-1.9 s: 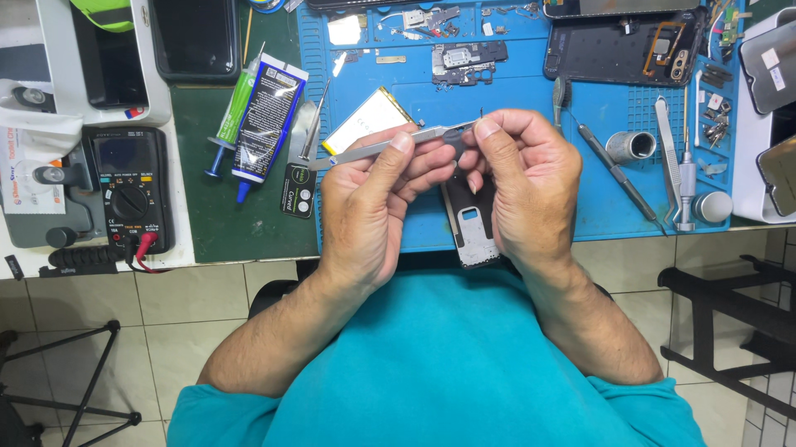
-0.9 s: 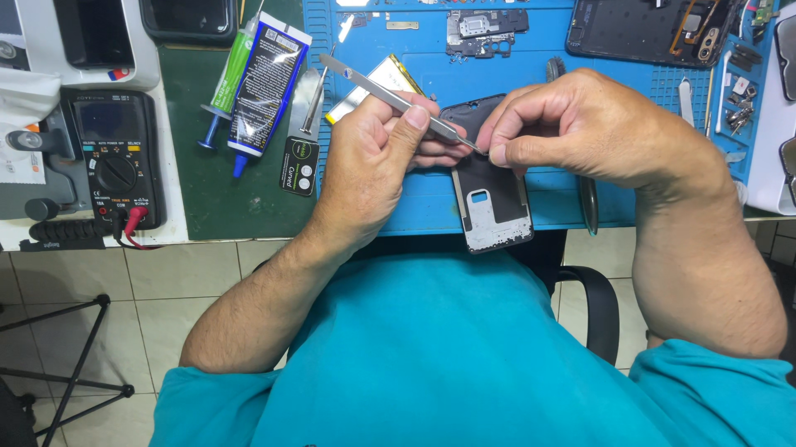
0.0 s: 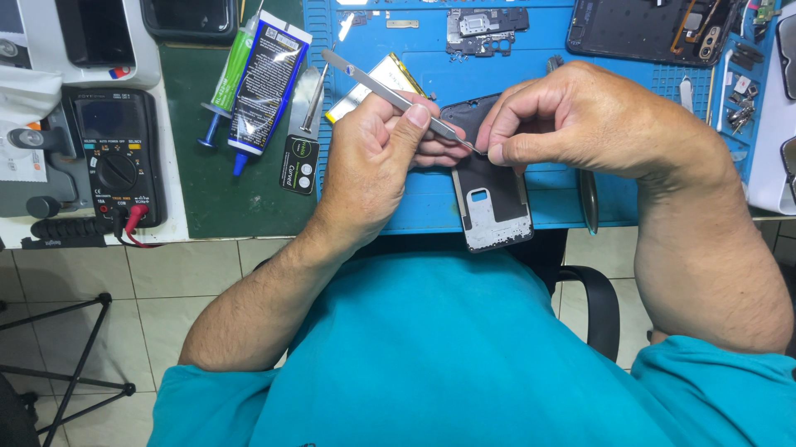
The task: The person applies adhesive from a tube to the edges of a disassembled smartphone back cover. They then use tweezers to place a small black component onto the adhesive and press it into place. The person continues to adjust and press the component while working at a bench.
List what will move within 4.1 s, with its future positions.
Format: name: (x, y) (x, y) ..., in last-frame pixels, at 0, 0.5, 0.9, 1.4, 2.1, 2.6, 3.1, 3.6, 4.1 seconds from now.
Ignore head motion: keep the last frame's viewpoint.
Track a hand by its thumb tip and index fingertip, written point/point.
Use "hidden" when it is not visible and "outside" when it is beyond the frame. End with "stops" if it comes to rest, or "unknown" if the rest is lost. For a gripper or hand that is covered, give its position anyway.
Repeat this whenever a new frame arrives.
metal tweezers: (400, 102) (366, 85) (376, 73) (382, 69) (384, 69) (382, 64) stops
black smartphone frame with silver end: (490, 173) (490, 173) (492, 159) (493, 157) (492, 158) (490, 160) stops
small black component: (481, 153) (459, 114) (467, 96) stops
left hand: (424, 106)/(433, 112) (404, 83)/(411, 89) (411, 67)/(414, 77) (420, 62)/(420, 79) stops
right hand: (493, 162)/(488, 162) (508, 123)/(503, 114) (504, 125)/(504, 99) (499, 126)/(498, 102) (499, 125)/(497, 101) (499, 126)/(498, 100) (512, 116)/(491, 91) (510, 126)/(484, 90) (505, 128)/(481, 88)

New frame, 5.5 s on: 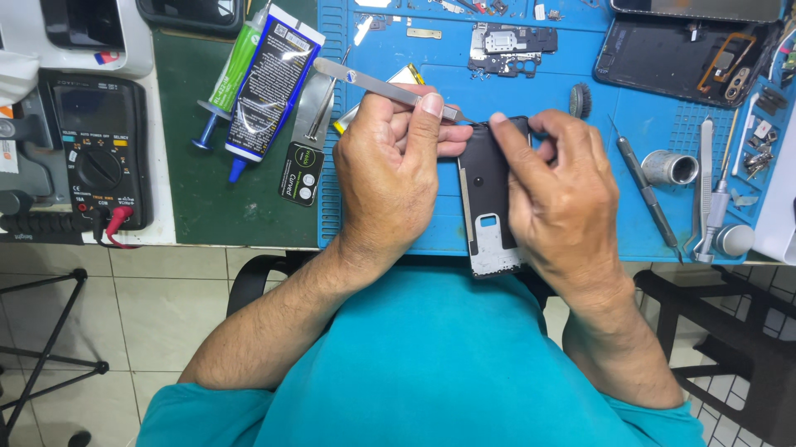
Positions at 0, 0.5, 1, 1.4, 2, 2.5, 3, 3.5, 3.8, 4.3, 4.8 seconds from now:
metal tweezers: (393, 92) (402, 80) (418, 100) (436, 91) stops
black smartphone frame with silver end: (494, 196) (496, 195) (511, 196) (508, 201) stops
left hand: (434, 98)/(434, 100) (406, 105)/(404, 127) (447, 128)/(449, 117) (477, 128)/(474, 143) (485, 123)/(474, 143) (492, 126)/(489, 139) (493, 134)/(490, 142) (488, 128)/(487, 137) (484, 128)/(488, 135) (491, 130)/(490, 141) (495, 131)/(494, 134)
right hand: (523, 153)/(498, 115) (427, 194)/(562, 110) (459, 189)/(597, 122) (458, 185)/(594, 126) (459, 186)/(598, 115) (525, 155)/(562, 105) (527, 123)/(536, 112) (525, 118)/(533, 110) (520, 122)/(530, 109) (527, 124)/(538, 116) (529, 123)/(542, 115)

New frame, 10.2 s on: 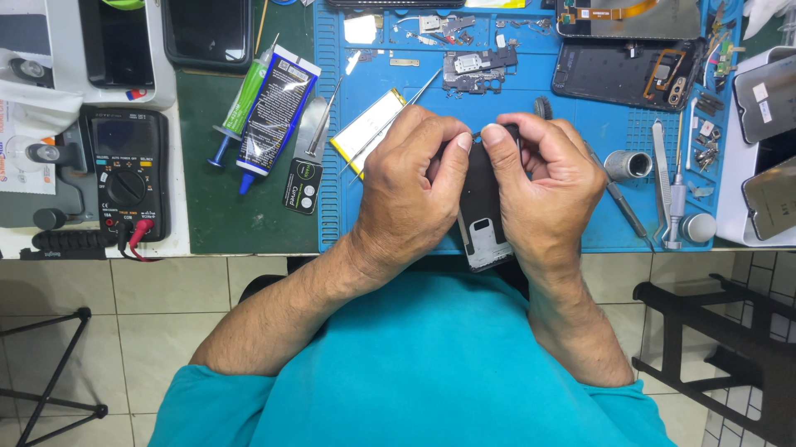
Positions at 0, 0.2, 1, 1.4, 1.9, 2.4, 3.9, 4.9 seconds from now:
right hand: (491, 125)/(500, 119) (510, 119)/(504, 118) (526, 117)/(503, 120) (548, 117)/(522, 107) (553, 113)/(527, 117) (494, 134)/(496, 120) stops

